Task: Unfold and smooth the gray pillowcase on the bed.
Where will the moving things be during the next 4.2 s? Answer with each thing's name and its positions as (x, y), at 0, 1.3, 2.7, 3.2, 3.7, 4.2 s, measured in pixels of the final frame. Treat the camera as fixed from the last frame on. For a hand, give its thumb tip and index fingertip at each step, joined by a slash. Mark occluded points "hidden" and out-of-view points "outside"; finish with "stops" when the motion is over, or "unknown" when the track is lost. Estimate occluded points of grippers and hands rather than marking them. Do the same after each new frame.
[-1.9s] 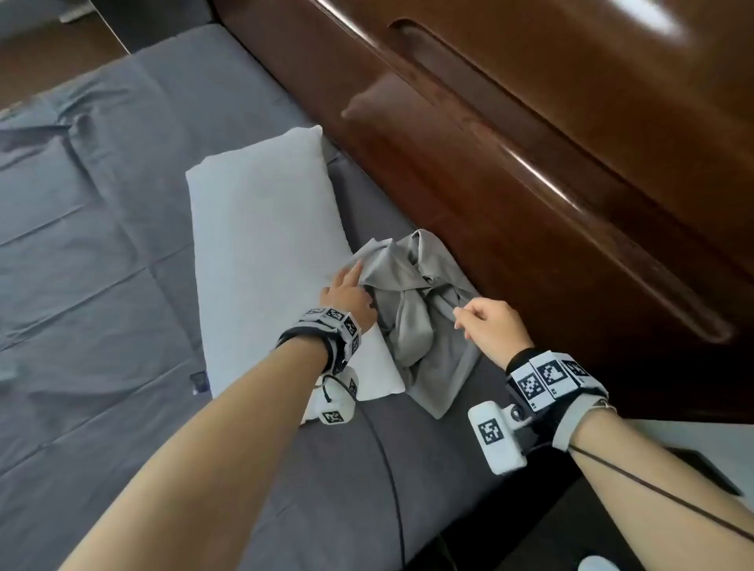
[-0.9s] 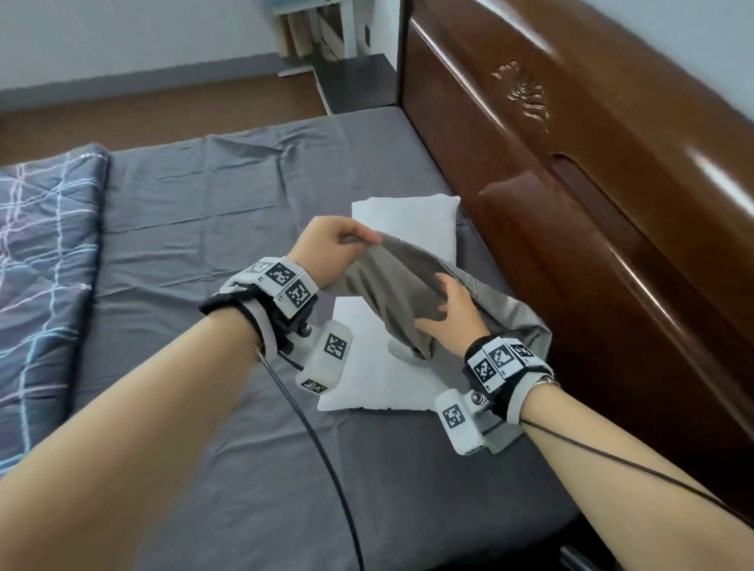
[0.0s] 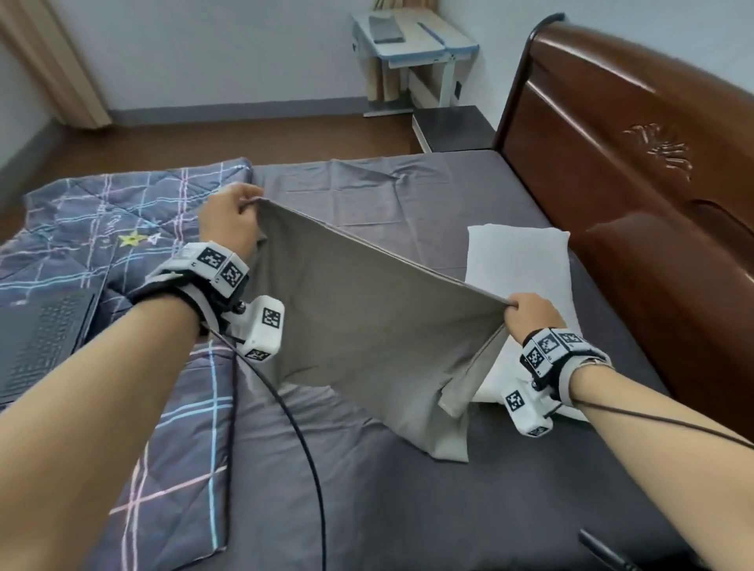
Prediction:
gray pillowcase: (371, 318) (406, 306) (365, 339) (367, 314) (383, 147) (382, 242)
left hand: (245, 203)/(258, 192) (424, 279)/(421, 272) (364, 318)/(355, 301) (269, 288)/(280, 277) (245, 91)/(262, 75) (303, 201)/(303, 199)
right hand: (518, 311)/(506, 316) (403, 261)/(393, 266) (360, 298)/(365, 287) (468, 292)/(459, 290) (522, 107)/(503, 121) (437, 188)/(438, 220)

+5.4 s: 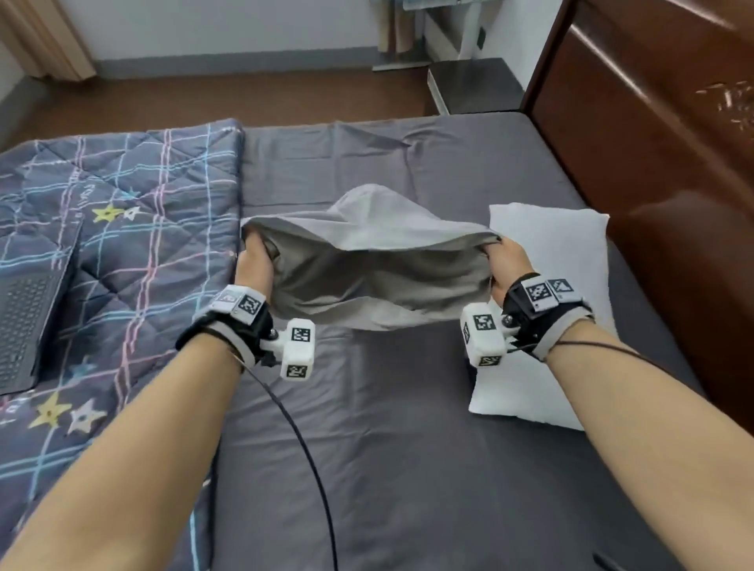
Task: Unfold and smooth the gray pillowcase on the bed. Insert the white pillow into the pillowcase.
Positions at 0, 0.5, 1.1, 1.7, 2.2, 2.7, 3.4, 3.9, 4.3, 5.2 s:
gray pillowcase: (375, 259) (376, 378) (386, 439) (382, 401) (383, 390) (381, 411) (381, 409) (381, 383) (381, 395) (386, 384)
left hand: (243, 213)/(263, 249) (261, 418)/(270, 440) (290, 534)/(286, 559) (297, 446)/(294, 471) (353, 485)/(356, 451) (354, 524)/(352, 521) (337, 487)/(332, 461) (333, 451)/(339, 438) (355, 492)/(349, 490) (472, 411)/(457, 397)
right hand: (476, 240)/(462, 235) (475, 402)/(475, 414) (472, 535)/(482, 550) (457, 448)/(469, 460) (416, 498)/(425, 458) (421, 560)/(431, 565) (454, 485)/(463, 450) (419, 467)/(422, 447) (440, 540)/(443, 537) (593, 428)/(611, 420)

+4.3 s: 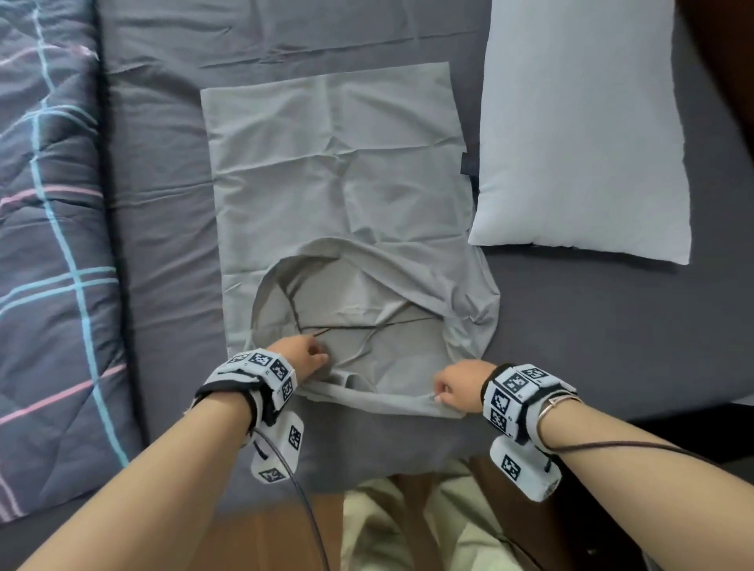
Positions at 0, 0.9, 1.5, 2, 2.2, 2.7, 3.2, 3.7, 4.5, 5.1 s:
gray pillowcase: (348, 235) (352, 214) stops
white pillow: (583, 118) (583, 118) (609, 104) (600, 222) (577, 226) (603, 291) (581, 326) (577, 364) outside (381, 550)
left hand: (324, 355)/(318, 354) (476, 233)/(454, 221) (540, 192)/(547, 206) (554, 350)/(545, 354) (504, 309)/(472, 312) (542, 277)/(522, 263) (580, 281)/(509, 264) (522, 279)/(501, 273) (302, 504)/(299, 492) (358, 399)/(319, 351)
right hand: (437, 392)/(440, 390) (644, 237)/(668, 225) (656, 217)/(670, 218) (655, 275)/(689, 279) (621, 285)/(650, 290) (692, 348)/(731, 345) (659, 273)/(682, 289) (658, 303)/(651, 310) (455, 483)/(465, 464) (412, 457)/(419, 437)

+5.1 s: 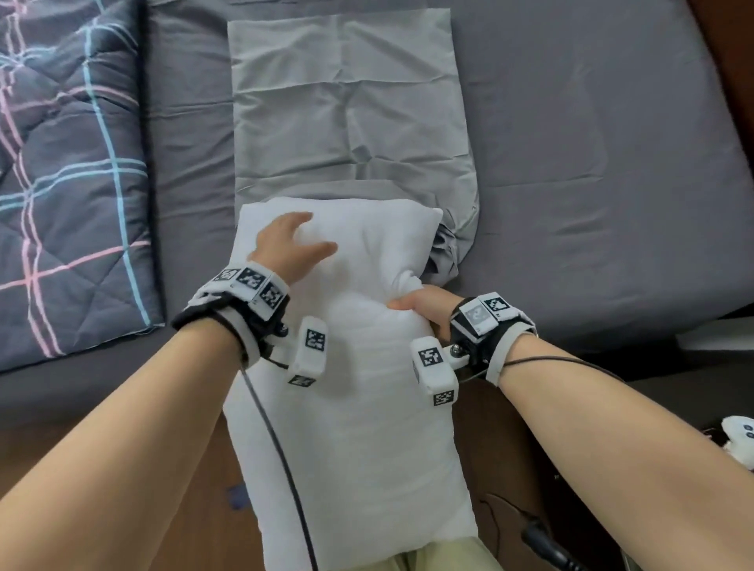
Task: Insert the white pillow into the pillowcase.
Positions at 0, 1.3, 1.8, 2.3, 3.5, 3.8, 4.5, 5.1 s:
gray pillowcase: (351, 124) (353, 114) (342, 113) (346, 112) (339, 120) (346, 117) (363, 114) (362, 112)
white pillow: (351, 377) (341, 353) (352, 348) (345, 338) (331, 321) (336, 314) (360, 296) (367, 289)
left hand: (340, 244)/(312, 216) (388, 241)/(374, 223) (408, 221)/(384, 205) (326, 167)/(324, 184) (235, 183)/(240, 180) (254, 143)/(256, 164) (250, 138)/(249, 136) (254, 143)/(269, 142)
right hand: (384, 310)/(393, 309) (449, 215)/(450, 209) (426, 209)/(415, 206) (432, 250)/(442, 258) (382, 245)/(393, 231) (406, 252)/(412, 233) (447, 232)/(444, 216) (447, 236)/(443, 227)

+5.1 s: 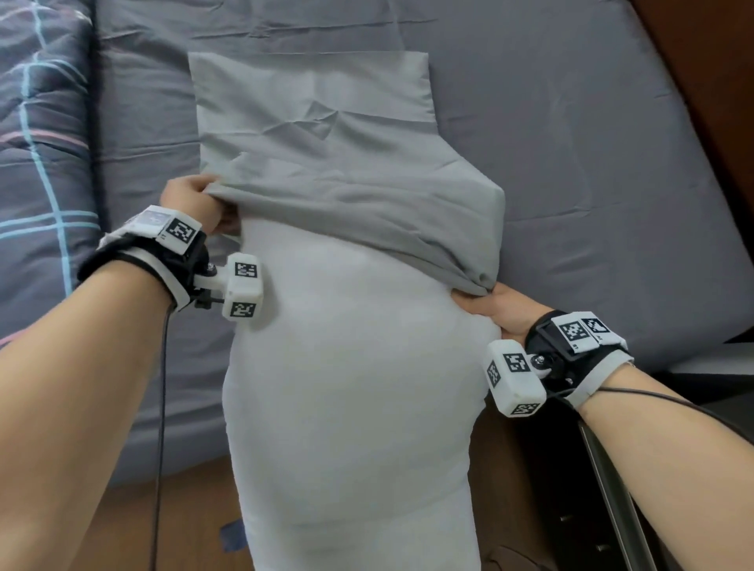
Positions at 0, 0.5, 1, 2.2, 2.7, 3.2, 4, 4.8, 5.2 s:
gray pillowcase: (342, 153) (334, 150) (330, 160) (350, 201) (349, 195) (346, 227) (384, 263) (376, 256) (369, 260)
white pillow: (359, 359) (360, 369) (355, 373) (364, 375) (397, 350) (381, 351) (406, 370) (399, 363) (387, 336)
left hand: (223, 197)/(240, 194) (233, 279)/(233, 290) (266, 268)/(225, 231) (397, 348)/(389, 285) (431, 325)/(420, 341) (440, 343)/(435, 355) (467, 390)/(477, 360) (306, 351)/(302, 331) (293, 352)/(295, 350)
right hand: (445, 294)/(440, 283) (447, 270)/(446, 266) (458, 264)/(450, 269) (434, 380)/(430, 360) (444, 309)/(432, 307) (453, 466)/(457, 429) (515, 409)/(505, 409) (404, 438)/(479, 379) (431, 389)/(449, 386)

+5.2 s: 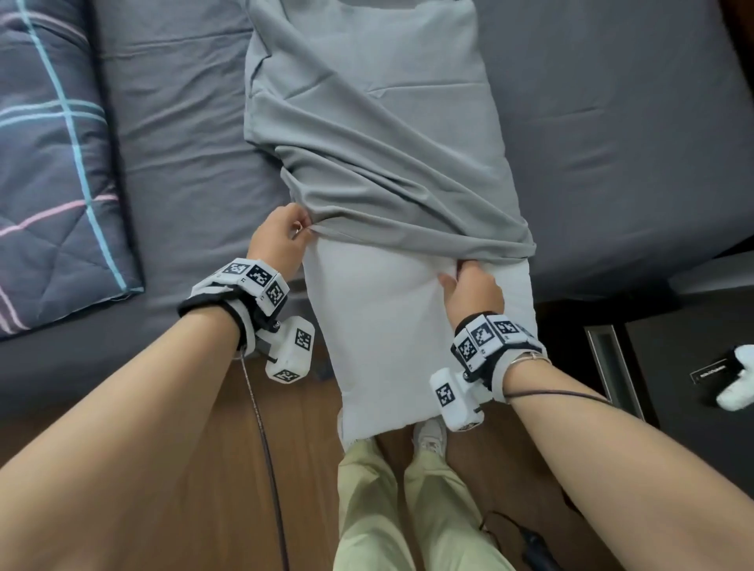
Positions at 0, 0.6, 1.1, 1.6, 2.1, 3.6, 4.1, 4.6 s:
gray pillowcase: (383, 130) (372, 126) (397, 154) (426, 149) (451, 123) (376, 137) (364, 116) (334, 88)
white pillow: (401, 218) (403, 226) (412, 229) (442, 235) (451, 202) (418, 185) (403, 178) (385, 137)
left hand: (308, 229)/(310, 229) (322, 324)/(315, 328) (355, 295)/(347, 293) (505, 276)/(501, 230) (571, 229)/(580, 235) (339, 281)/(333, 287) (295, 240)/(285, 245) (285, 259)/(288, 271)
right hand: (443, 271)/(461, 271) (471, 222)/(469, 236) (505, 296)/(525, 273) (517, 375)/(510, 357) (541, 254)/(536, 250) (416, 281)/(416, 271) (420, 279)/(418, 273) (380, 245)/(381, 239)

